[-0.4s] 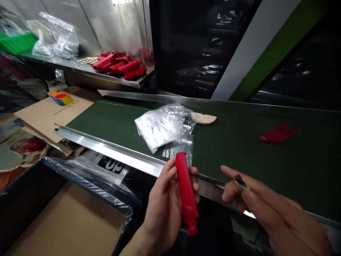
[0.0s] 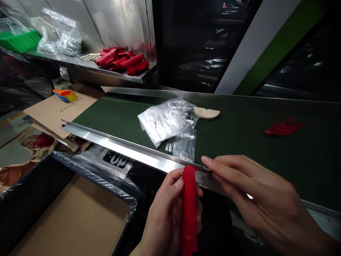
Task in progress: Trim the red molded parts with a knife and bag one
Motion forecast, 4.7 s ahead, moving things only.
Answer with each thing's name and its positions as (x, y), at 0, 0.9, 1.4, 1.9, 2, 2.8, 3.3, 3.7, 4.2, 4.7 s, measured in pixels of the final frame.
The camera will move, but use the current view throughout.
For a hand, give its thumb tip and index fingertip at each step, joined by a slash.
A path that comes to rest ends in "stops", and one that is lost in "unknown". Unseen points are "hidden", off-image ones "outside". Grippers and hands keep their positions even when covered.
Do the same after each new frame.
red molded plastic part: (189, 211) (184, 218) (180, 196) (180, 226) (180, 225) (177, 227) (181, 233) (182, 236) (184, 238) (180, 242)
cream-handled trimming knife: (224, 178) (223, 200) (222, 241) (233, 200) (234, 199) (226, 202) (236, 209) (234, 208) (235, 210) (268, 202)
left hand: (181, 178)/(194, 175) (176, 184)/(184, 181) (168, 173)/(176, 168) (194, 237)/(187, 200) (194, 237)/(187, 199) (183, 232)/(193, 209) (182, 231)/(202, 230) (182, 230)/(203, 232) (178, 232)/(205, 240) (178, 223)/(197, 245)
right hand: (224, 182)/(203, 163) (220, 207)/(195, 195) (228, 249)/(199, 237) (228, 212)/(200, 198) (229, 212)/(201, 196) (226, 216)/(204, 204) (238, 222)/(214, 211) (238, 225)/(214, 214) (236, 226)/(213, 218) (248, 208)/(244, 202)

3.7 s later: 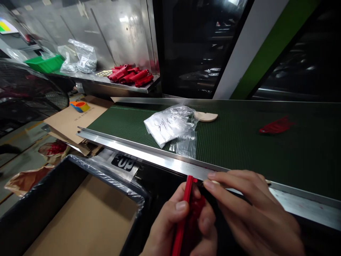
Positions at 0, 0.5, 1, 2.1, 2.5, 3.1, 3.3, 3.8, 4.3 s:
red molded plastic part: (185, 216) (187, 218) (184, 222) (220, 138) (221, 141) stops
red molded plastic part: (275, 127) (275, 127) (275, 127) (277, 120) (253, 200) (209, 202) (207, 190) (192, 207) (189, 234)
cream-handled trimming knife: (224, 185) (224, 186) (248, 176) (315, 129) outside (248, 213) (256, 228) (239, 231) (233, 196)
left hand: (182, 197)/(199, 199) (180, 200)/(199, 201) (180, 197)/(194, 208) (229, 146)/(237, 132) (218, 180)/(233, 168) (178, 184)/(197, 183) (176, 184)/(198, 186) (181, 187)/(181, 172) (185, 201)/(192, 188)
right hand: (229, 200)/(207, 187) (228, 201)/(206, 190) (236, 187)/(228, 176) (275, 128)/(274, 127) (289, 197)/(260, 195) (233, 189)/(227, 200) (222, 211)/(212, 201) (219, 219)/(215, 195) (228, 205)/(206, 191)

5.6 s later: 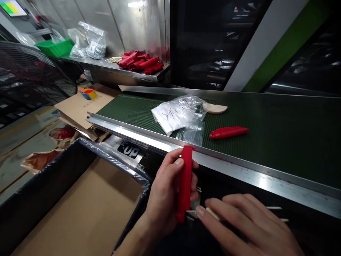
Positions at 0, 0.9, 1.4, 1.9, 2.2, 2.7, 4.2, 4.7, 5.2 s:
red molded plastic part: (184, 183) (191, 205) (195, 207) (198, 212) (200, 212) (203, 224) (185, 190) (184, 191) (189, 184)
cream-handled trimming knife: (226, 216) (237, 186) (236, 183) (234, 192) (234, 192) (236, 194) hidden (231, 231) (294, 159)
left hand: (184, 159)/(189, 153) (210, 198)/(195, 181) (209, 203)/(204, 192) (206, 200)/(210, 193) (206, 200)/(213, 193) (198, 198)/(227, 211) (177, 162)/(192, 151) (176, 162)/(190, 154) (178, 160)/(183, 159)
right hand: (217, 221)/(197, 212) (233, 194)/(212, 176) (236, 187)/(221, 171) (241, 201)/(219, 188) (239, 202)/(219, 187) (240, 204)/(222, 194) unknown

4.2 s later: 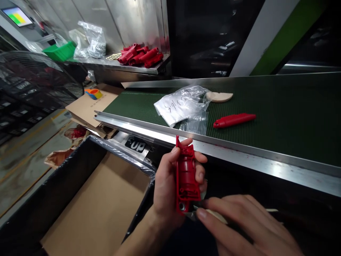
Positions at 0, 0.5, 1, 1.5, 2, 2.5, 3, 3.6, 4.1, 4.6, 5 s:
red molded plastic part: (186, 174) (187, 174) (192, 167) (210, 175) (200, 174) (170, 178) (162, 174) (172, 176) (168, 184) (169, 183) (194, 191)
cream-handled trimming knife: hidden (236, 214) (306, 142) stops
small clear plastic bag: (196, 123) (196, 123) (196, 123) (196, 123) (196, 123) (196, 123) (193, 121) (185, 166) (185, 181) (190, 197) (197, 181)
left hand: (178, 149)/(193, 138) (177, 149)/(191, 140) (179, 147)/(185, 146) (182, 177)/(185, 176) (173, 174)/(177, 171) (169, 161)/(165, 155) (168, 164)/(163, 157) (185, 164)/(176, 157) (182, 179)/(171, 170) (183, 188)/(175, 174) (190, 197)/(191, 173)

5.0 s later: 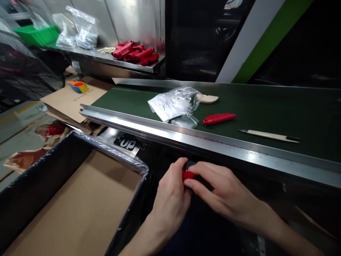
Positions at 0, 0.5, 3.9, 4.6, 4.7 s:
red molded plastic part: (219, 119) (219, 119) (216, 133) (205, 167) (198, 169)
red molded plastic part: (188, 176) hidden (88, 154) stops
small clear plastic bag: (190, 167) (184, 173) hidden (87, 156) (87, 156)
left hand: (184, 182)/(185, 160) (177, 162)/(173, 166) (155, 146)/(152, 134) (174, 172)/(176, 157) (169, 169)/(170, 159)

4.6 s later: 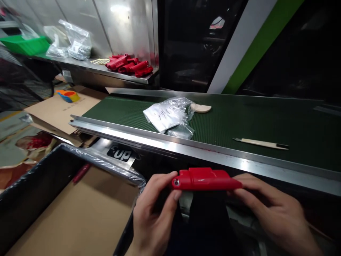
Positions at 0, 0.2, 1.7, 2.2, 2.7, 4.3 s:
red molded plastic part: (205, 181) (199, 183) hidden hidden hidden (205, 204)
small clear plastic bag: (181, 132) (181, 132) (208, 125) (214, 125) stops
small clear plastic bag: hidden hidden hidden hidden (198, 126) (185, 197)
left hand: (176, 191)/(178, 176) (170, 188)/(170, 176) unknown
right hand: (235, 191)/(229, 186) (228, 192)/(224, 192) (217, 114)/(221, 113) (186, 132)/(189, 130) (194, 126)/(197, 128) (234, 244)/(219, 234)

